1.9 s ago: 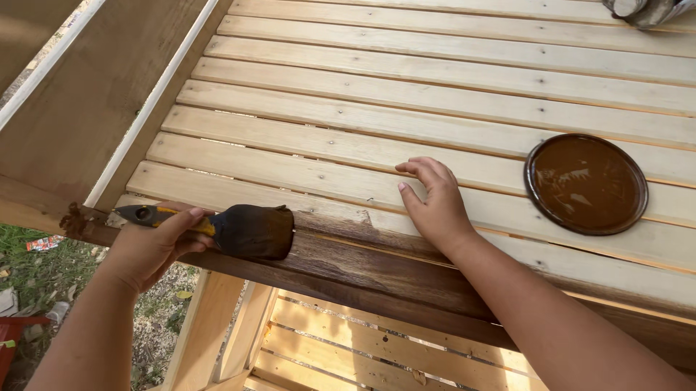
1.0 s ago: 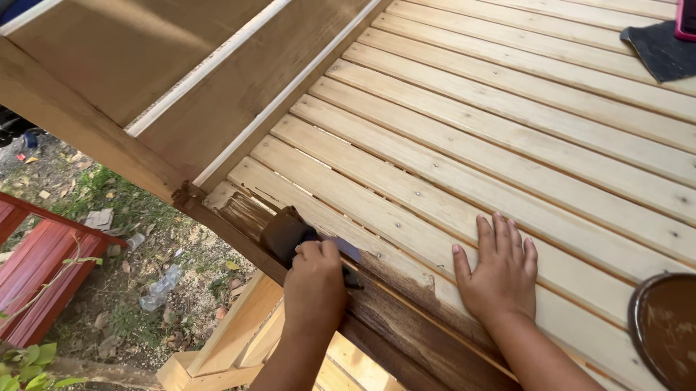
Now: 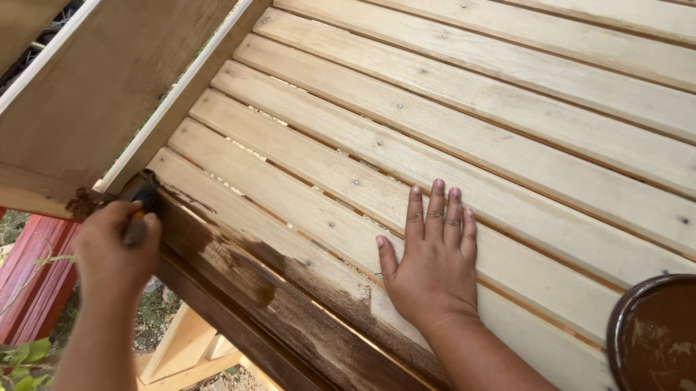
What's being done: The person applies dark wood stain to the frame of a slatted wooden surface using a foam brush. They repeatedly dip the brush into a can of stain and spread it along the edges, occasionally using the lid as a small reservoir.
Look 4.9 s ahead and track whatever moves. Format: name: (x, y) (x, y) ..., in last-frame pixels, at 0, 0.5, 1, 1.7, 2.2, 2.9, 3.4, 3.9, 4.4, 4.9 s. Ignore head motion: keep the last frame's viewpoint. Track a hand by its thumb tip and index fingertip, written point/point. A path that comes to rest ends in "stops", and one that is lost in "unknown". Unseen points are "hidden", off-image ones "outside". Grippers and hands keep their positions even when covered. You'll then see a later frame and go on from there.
stain brush with black and yellow handle: (139, 211) (99, 194) (107, 195) (105, 176) (94, 171) (83, 176) (111, 179) (123, 153) (121, 173) (124, 174)
left hand: (144, 217)/(132, 209) (89, 187)/(93, 187) (100, 182)/(109, 189) (105, 171)/(95, 179) (101, 157)/(85, 156) (82, 149)/(67, 153) (107, 162)/(104, 166) (135, 158)/(127, 170) (125, 166)/(113, 172) (139, 142)/(136, 180)

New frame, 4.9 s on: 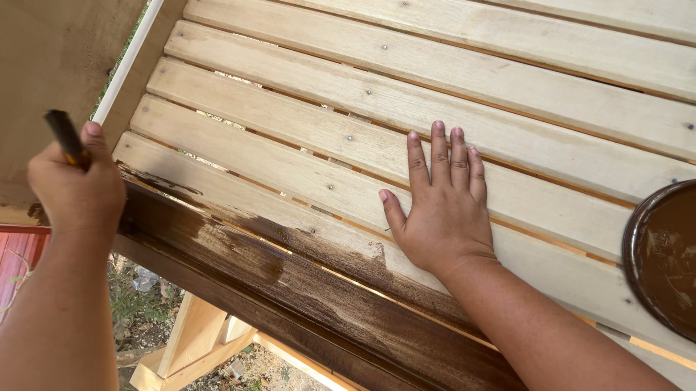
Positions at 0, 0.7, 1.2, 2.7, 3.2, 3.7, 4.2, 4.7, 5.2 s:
stain brush with black and yellow handle: (85, 165) (54, 165) (154, 250) (334, 261) (275, 222) (241, 283) (405, 370) (442, 375) (112, 175)
left hand: (93, 126)/(100, 171) (45, 122)/(78, 152) (164, 193)/(196, 242) (346, 221)/(356, 261) (296, 200)/(299, 223) (247, 231)/(277, 240) (434, 383)/(436, 372) (482, 388)/outside (154, 179)/(144, 184)
right hand: (387, 191)/(416, 132) (386, 191)/(417, 134) (378, 192)/(408, 135) (439, 215)/(451, 157) (464, 207)/(495, 143) (456, 222)/(488, 157) (455, 224)/(489, 157) (463, 220)/(495, 157) (399, 176)/(440, 129)

